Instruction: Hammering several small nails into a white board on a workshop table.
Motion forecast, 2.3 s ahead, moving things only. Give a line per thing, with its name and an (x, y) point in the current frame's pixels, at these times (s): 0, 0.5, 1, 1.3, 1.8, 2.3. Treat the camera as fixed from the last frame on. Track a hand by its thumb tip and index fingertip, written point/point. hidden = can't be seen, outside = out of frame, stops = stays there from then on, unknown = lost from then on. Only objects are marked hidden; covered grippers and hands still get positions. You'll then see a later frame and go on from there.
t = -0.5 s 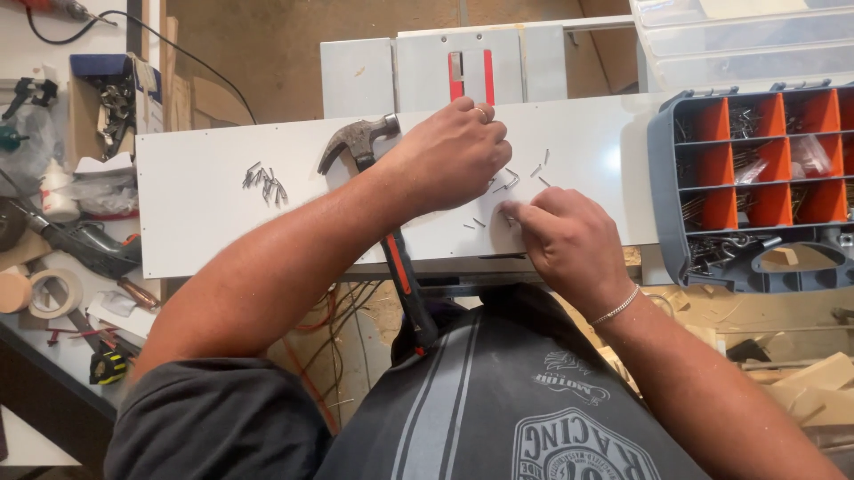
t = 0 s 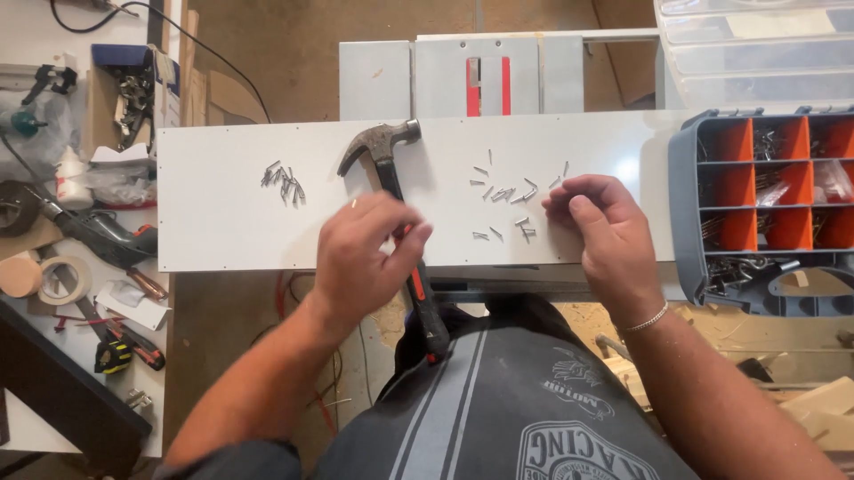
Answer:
claw hammer with black and red handle: (406, 240) (407, 235) (298, 254) (149, 303) (154, 341) (179, 317)
small bunch of nails: (524, 229) (524, 229) (477, 216) (447, 209) (398, 195) hidden
left hand: (428, 226)/(420, 231) (441, 298)/(441, 292) (347, 338)/(349, 328) (254, 379)/(252, 362) (250, 396)/(249, 377) (268, 389)/(268, 369)
right hand: (578, 202)/(563, 187) (476, 192)/(462, 191) (452, 231)/(476, 241) (379, 221)/(412, 228) (355, 228)/(368, 162) (221, 212)/(232, 141)

